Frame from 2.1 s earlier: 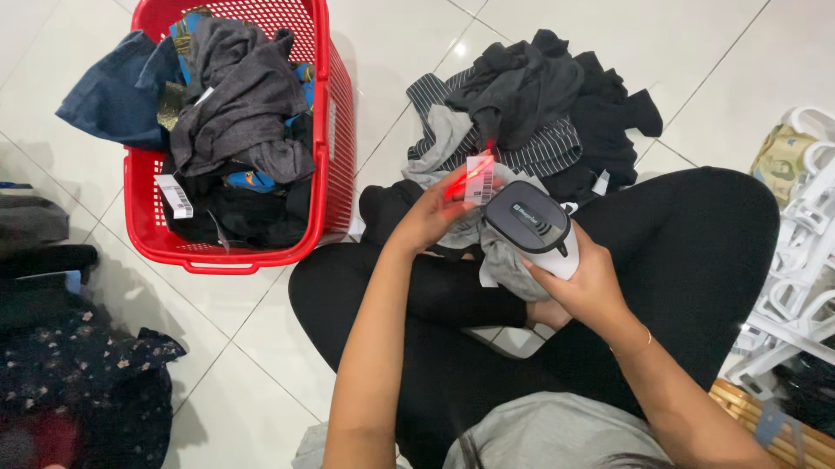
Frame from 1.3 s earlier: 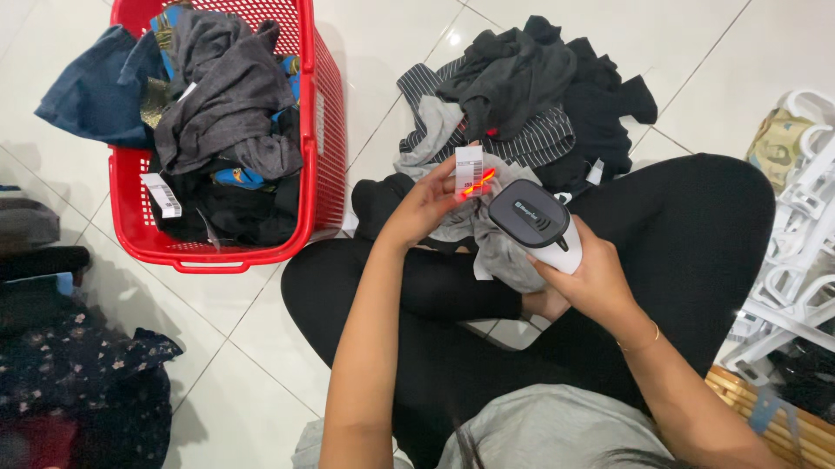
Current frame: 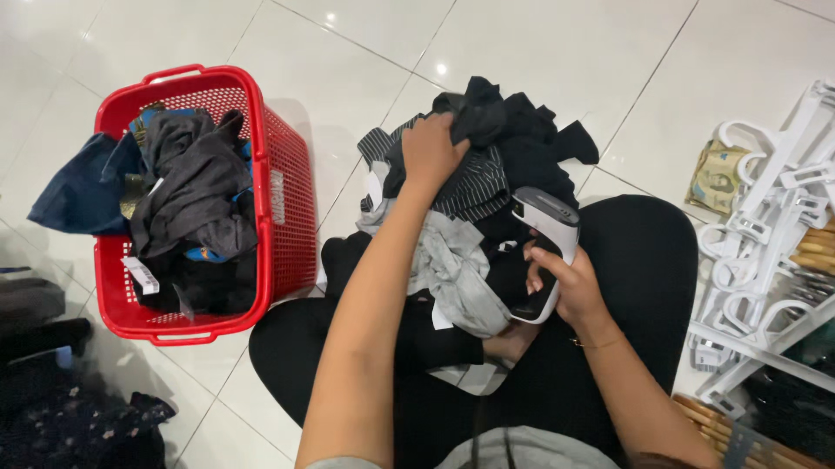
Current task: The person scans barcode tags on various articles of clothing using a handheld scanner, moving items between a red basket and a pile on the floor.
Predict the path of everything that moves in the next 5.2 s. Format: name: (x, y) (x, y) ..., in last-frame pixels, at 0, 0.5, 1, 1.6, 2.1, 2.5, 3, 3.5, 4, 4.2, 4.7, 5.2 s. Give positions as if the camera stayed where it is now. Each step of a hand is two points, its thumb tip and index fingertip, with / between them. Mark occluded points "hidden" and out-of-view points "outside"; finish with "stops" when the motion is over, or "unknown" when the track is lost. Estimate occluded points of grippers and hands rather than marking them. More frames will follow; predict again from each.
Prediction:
handheld barcode scanner: (548, 241) (543, 242) (544, 246) (551, 244) (551, 243) (551, 240) (551, 243) (547, 245) (460, 252) (441, 254) (440, 259) (450, 265)
charcoal garment: (472, 115) (182, 183) (161, 266) (176, 269) stops
light gray garment: (446, 261) (446, 261) (446, 261) (446, 261) (437, 253) (445, 259) (441, 253) (418, 253) (414, 264) (407, 272) stops
left hand: (473, 145)/(455, 123) (96, 221)/(118, 169) (151, 253)/(140, 237) (324, 255)/(279, 219) (436, 192)/(427, 179) (434, 255)/(435, 250) (445, 313)/(439, 311) (352, 219)/(355, 216) (387, 239)/(372, 202) (382, 242)/(360, 199) stops
right hand: (534, 258)/(532, 247) (534, 257)/(531, 241) (535, 262)/(533, 246) (537, 262)/(533, 241) (537, 261)/(535, 241) (538, 259)/(534, 239) (537, 259)/(534, 241) (532, 267)/(532, 245) (453, 297)/(472, 259) (432, 297)/(450, 254) (437, 301)/(449, 259) (449, 307)/(458, 262)

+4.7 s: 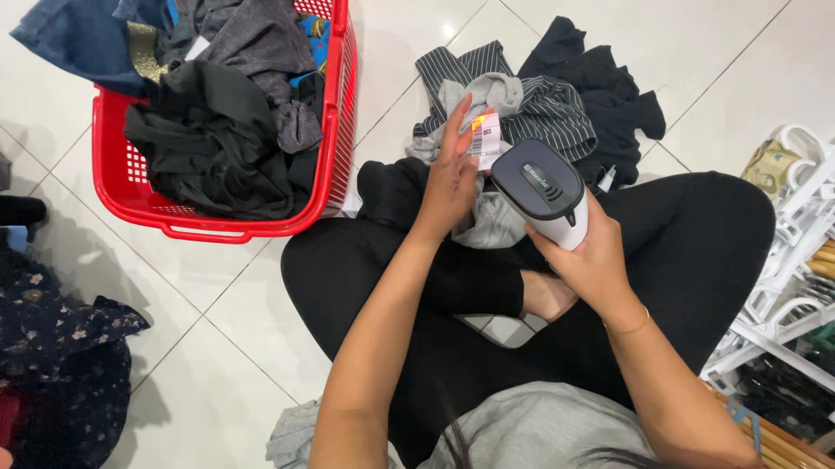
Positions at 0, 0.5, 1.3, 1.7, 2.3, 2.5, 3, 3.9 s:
handheld barcode scanner: (543, 191) (550, 201) (563, 209) (608, 196) (622, 198) (627, 199) (628, 202) (620, 205)
light gray garment: (485, 202) (488, 200) (496, 192) (495, 181) (497, 146) (509, 168) (488, 152) (174, 34)
left hand: (468, 161)/(463, 101) (476, 160)/(470, 105) (470, 158)/(463, 106) (485, 282)/(475, 205) (499, 183)/(480, 138) (520, 234)/(508, 201) (506, 177)/(468, 142) outside
right hand: (528, 236)/(554, 193) (539, 245)/(558, 199) (555, 255)/(573, 217) (589, 233)/(618, 213) (602, 217)/(612, 209) (606, 212)/(613, 211) (606, 216)/(614, 209) (603, 221)/(606, 220)

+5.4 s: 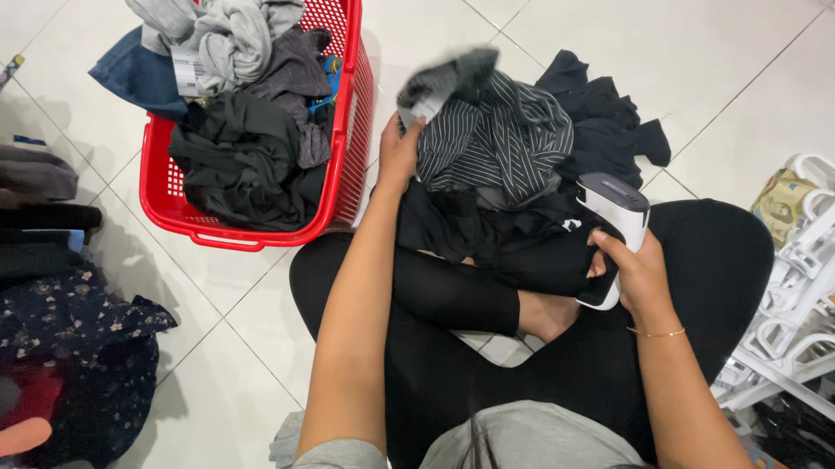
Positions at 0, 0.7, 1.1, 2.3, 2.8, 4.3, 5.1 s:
handheld barcode scanner: (613, 225) (593, 223) (544, 200) (556, 211) (611, 224) stops
dark pinstriped garment: (489, 130) (501, 137) (496, 130) (499, 131) (518, 127) (469, 132) (442, 128)
left hand: (427, 114)/(422, 99) (486, 161)/(479, 159) (490, 167)/(483, 161) (476, 161)/(464, 165) (511, 138)/(502, 108) (548, 204)/(492, 135) (421, 106)/(409, 95)
right hand: (596, 239)/(605, 232) (571, 252)/(587, 245) (521, 233)/(552, 205) (537, 245)/(566, 221) (587, 245)/(595, 242) stops

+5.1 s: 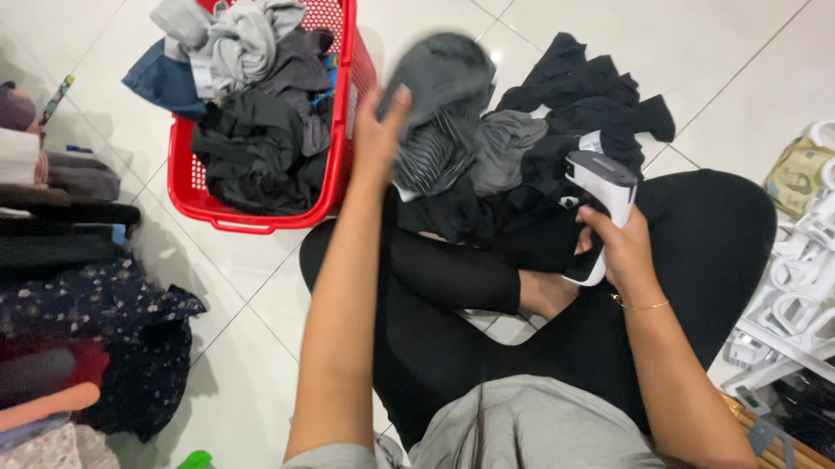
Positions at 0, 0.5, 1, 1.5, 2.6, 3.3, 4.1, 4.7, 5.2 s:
handheld barcode scanner: (603, 202) (604, 197) (605, 196) (606, 198) (645, 194) (641, 193) (524, 191) (516, 194) (514, 195)
dark pinstriped garment: (437, 115) (148, 88) (190, 116) (243, 107) stops
black garment: (555, 163) (555, 163) (555, 163) (555, 163) (570, 163) (461, 192) (470, 208) stops
left hand: (411, 92)/(401, 84) outside (82, 106)/(74, 73) (353, 94)/(326, 54) (572, 165)/(561, 127) (435, 127)/(428, 124) (466, 164)/(466, 144) stops
right hand: (584, 217)/(592, 212) (585, 213)/(589, 207) (586, 213)/(591, 211) (587, 217)/(592, 209) (632, 208)/(624, 192) (626, 208)/(620, 190) (509, 232)/(534, 194) (503, 234)/(527, 203) (500, 232)/(526, 202)

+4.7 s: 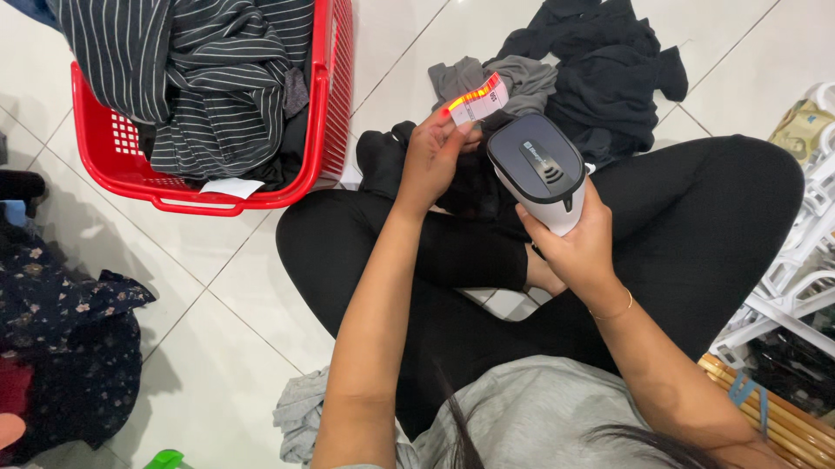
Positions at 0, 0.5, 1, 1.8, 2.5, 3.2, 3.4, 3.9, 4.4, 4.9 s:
handheld barcode scanner: (539, 169) (538, 171) (537, 170) (650, 159) (651, 164) (647, 166) stops
black garment: (470, 180) (470, 181) (471, 180) (472, 172) (338, 108) (416, 152) (353, 77) (141, 46) (155, 4) outside
left hand: (472, 129)/(469, 104) (468, 130)/(466, 103) (468, 130)/(469, 102) (463, 221)/(431, 152) (245, 81)/(295, 47) (396, 183)/(388, 149) (311, 114)/(280, 85) outside (365, 154)/(360, 91) (177, 30)/outside
right hand: (522, 216)/(552, 181) (519, 214)/(550, 179) (519, 218)/(551, 182) (619, 186)/(640, 178) (623, 187)/(635, 177) (622, 186)/(631, 176) (623, 184)/(629, 179) (621, 187)/(630, 175) (620, 188)/(629, 179) (619, 189)/(629, 182)

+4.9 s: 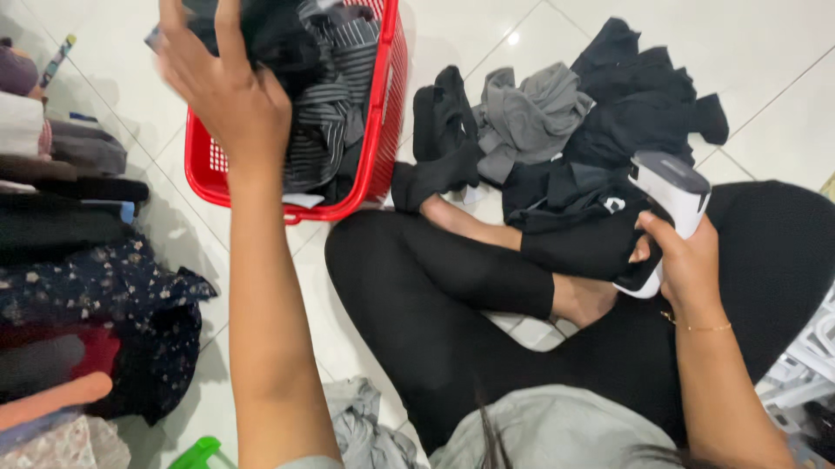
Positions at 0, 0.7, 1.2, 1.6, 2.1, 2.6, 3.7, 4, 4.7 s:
handheld barcode scanner: (669, 206) (666, 208) (668, 207) (668, 203) (666, 207) (667, 206) (658, 211) (632, 217) (565, 205)
black garment: (267, 39) (266, 67) stops
black garment: (444, 130) (444, 130) (469, 134) (504, 138) (536, 118) (508, 127) (512, 102) (508, 103) (500, 99)
left hand: (272, 82)/(244, 7) (475, 151)/(469, 99) (464, 146)/(457, 132) (452, 129)/(471, 113) (493, 112)/(462, 95) (499, 216)/(512, 201) (501, 191)/(509, 184) (490, 173)/(498, 163) (500, 173)/(500, 158)
right hand: (645, 225)/(655, 219) (644, 223)/(649, 217) (646, 225)/(651, 215) (645, 224)/(650, 222) (645, 225)/(650, 214) (645, 223)/(649, 220) (635, 230)/(647, 221) (609, 238)/(624, 231) (546, 246)/(573, 212)

